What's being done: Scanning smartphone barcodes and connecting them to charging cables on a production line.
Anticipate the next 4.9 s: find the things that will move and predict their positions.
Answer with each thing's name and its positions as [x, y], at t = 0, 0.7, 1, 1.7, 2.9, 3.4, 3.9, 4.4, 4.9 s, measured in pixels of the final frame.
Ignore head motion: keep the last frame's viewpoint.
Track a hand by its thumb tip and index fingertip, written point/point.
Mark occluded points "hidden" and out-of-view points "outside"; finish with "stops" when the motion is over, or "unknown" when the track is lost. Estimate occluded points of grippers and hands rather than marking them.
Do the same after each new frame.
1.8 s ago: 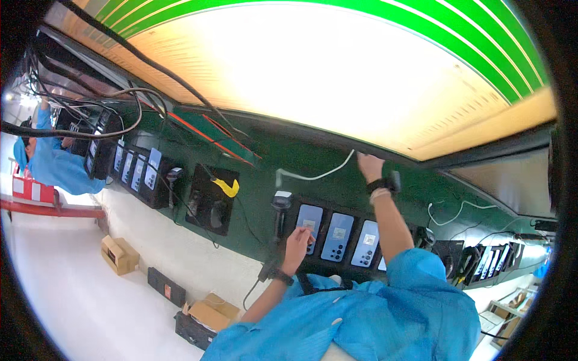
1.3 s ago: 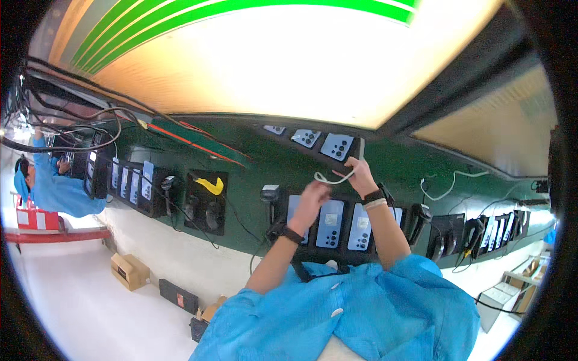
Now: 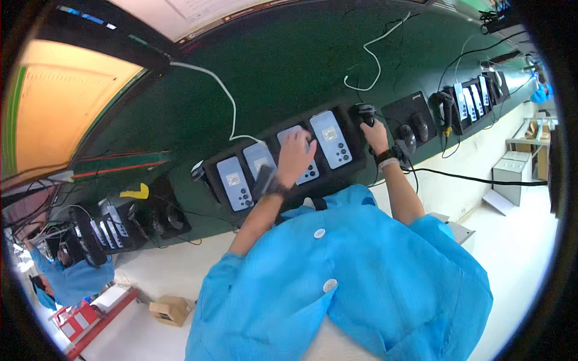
light blue smartphone: [331, 139] [331, 139] [331, 139] [331, 139] [343, 143] [350, 152] [350, 153] [346, 140] [333, 131]
black barcode scanner: [366, 116] [347, 142] [363, 128] hidden [360, 113] stops
white charging cable: [230, 99] [230, 99] [230, 99] [230, 99] [230, 99] [230, 99] [230, 99] [230, 99] [250, 89]
white charging cable: [377, 65] [377, 65] [377, 65] [372, 75] [371, 68] [373, 73] [373, 75] [362, 59] [362, 59]
left hand: [316, 143]/[305, 136] [329, 135]/[314, 109] [328, 132]/[311, 108] [332, 134]/[313, 115] [338, 143]/[339, 134] [348, 150]/[348, 147] [345, 152]/[344, 143] [233, 190]/[233, 185] [217, 182]/[213, 178]
right hand: [361, 123]/[367, 123] [347, 157]/[351, 159] [359, 141]/[361, 144] [362, 90]/[356, 96] [355, 123]/[352, 121] [357, 132]/[352, 129] [356, 137]/[351, 133] [348, 128]/[345, 112] [254, 142]/[254, 132]

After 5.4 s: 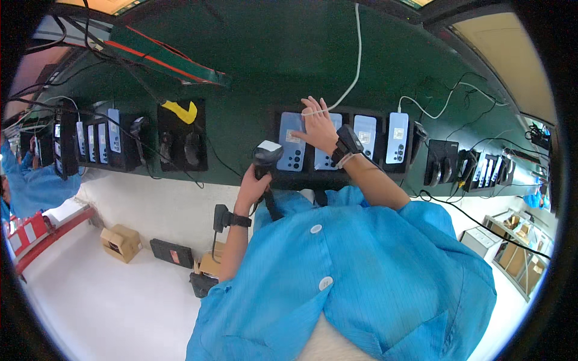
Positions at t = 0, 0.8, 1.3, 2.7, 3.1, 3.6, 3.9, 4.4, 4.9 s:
light blue smartphone: [292, 142] [292, 142] [294, 135] [291, 164] [286, 165] [293, 127] [316, 132] stops
black barcode scanner: [266, 157] [258, 139] [253, 120] [253, 120] [253, 120] [253, 120] [253, 120] hidden hidden
white charging cable: [358, 72] [355, 69] [372, 80] [401, 108] [399, 116] [326, 65] stops
left hand: [269, 175]/[266, 170] [259, 157]/[256, 155] [294, 145]/[282, 125] [298, 159]/[295, 152] [293, 159]/[292, 149] [280, 99]/[275, 91] [362, 172]/[364, 171] [451, 209]/[452, 211] [484, 189]/[483, 191]
right hand: [294, 134]/[306, 116] [296, 130]/[304, 116] [333, 136]/[332, 136] [300, 151]/[302, 141] [299, 152]/[301, 143] [361, 194]/[362, 185] [399, 231]/[398, 227] [427, 221]/[422, 218] [479, 194]/[476, 195]

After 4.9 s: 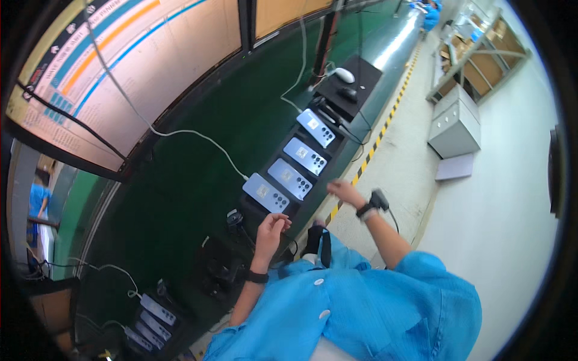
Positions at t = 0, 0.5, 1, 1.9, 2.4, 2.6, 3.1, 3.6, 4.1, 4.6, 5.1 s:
black barcode scanner: [325, 110] [325, 110] [325, 110] [311, 144] [312, 149] [310, 147] [316, 110] stops
white charging cable: [300, 77] [301, 83] [306, 97] [314, 104] [300, 91] [293, 92] [305, 67] [294, 82] [311, 87] [308, 83] [293, 69]
left hand: [281, 221]/[285, 219] [292, 190]/[293, 190] [298, 159]/[279, 148] [295, 161]/[273, 149] [293, 162]/[273, 152] [293, 164]/[272, 154] [303, 173]/[289, 176] [304, 161]/[298, 161] [311, 154]/[308, 151] [306, 153]/[301, 151] [267, 221]/[265, 218]
right hand: [328, 187]/[329, 190] [295, 121]/[299, 120] [303, 118]/[306, 116] [318, 155]/[320, 144] [316, 161]/[320, 151] [314, 159]/[318, 148] [317, 118]/[323, 112] [316, 128]/[314, 130] [308, 132]/[305, 135] [305, 143]/[299, 141] [268, 178]/[261, 169]

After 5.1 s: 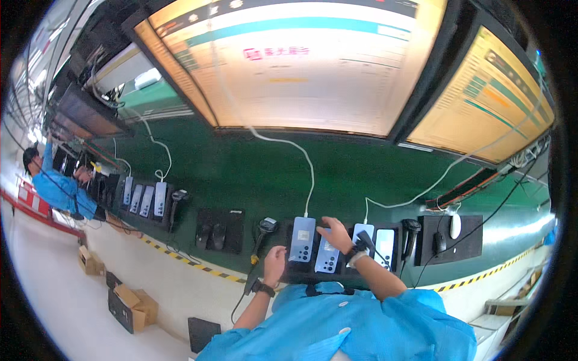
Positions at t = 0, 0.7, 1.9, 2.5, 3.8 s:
black barcode scanner: [266, 229] [270, 226] [314, 255] [308, 253] [267, 227]
white charging cable: [284, 142] [299, 157] [293, 171] [277, 166] [269, 170]
left hand: [283, 251]/[285, 248] [273, 235]/[266, 229] [315, 264]/[309, 269] [308, 259]/[304, 266] [267, 236]/[256, 231]
right hand: [320, 230]/[325, 219] [304, 217]/[307, 218] [331, 241]/[337, 231] [334, 234]/[335, 227] [337, 247]/[343, 240]

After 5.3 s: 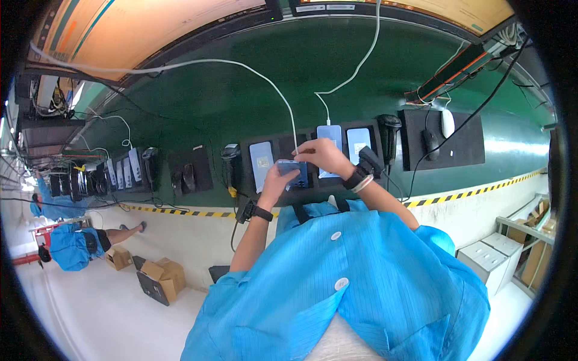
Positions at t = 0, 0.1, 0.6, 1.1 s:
light blue smartphone: [292, 173] [291, 175] [290, 175] [296, 161]
white charging cable: [230, 62] [232, 58] [229, 68] [250, 56]
left hand: [297, 172]/[293, 164] [296, 173]/[292, 166] [298, 177]/[294, 168] [275, 196]/[266, 192]
right hand: [301, 159]/[300, 155] [293, 161]/[293, 156] [288, 168]/[291, 163] [296, 148]/[298, 139]

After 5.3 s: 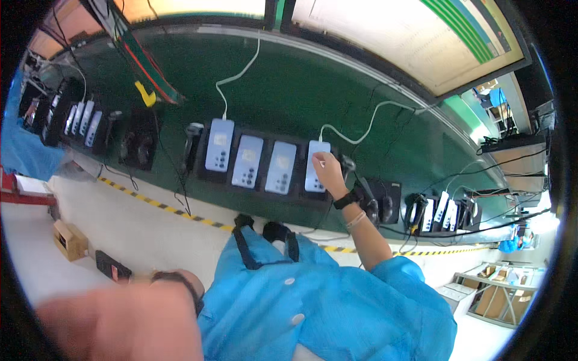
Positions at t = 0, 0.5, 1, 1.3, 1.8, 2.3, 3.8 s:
black barcode scanner: [349, 167] [349, 167] [348, 159] [348, 156] [349, 164] [294, 171] [345, 165]
white charging cable: [372, 122] [373, 121] [371, 111] [367, 88] [367, 88] [367, 88] [385, 123]
right hand: [312, 160]/[315, 152] [323, 143]/[325, 147] [344, 155]/[344, 157] [347, 170]/[353, 176] [341, 179]/[354, 184] [287, 185]/[309, 179] [338, 185]/[338, 184]

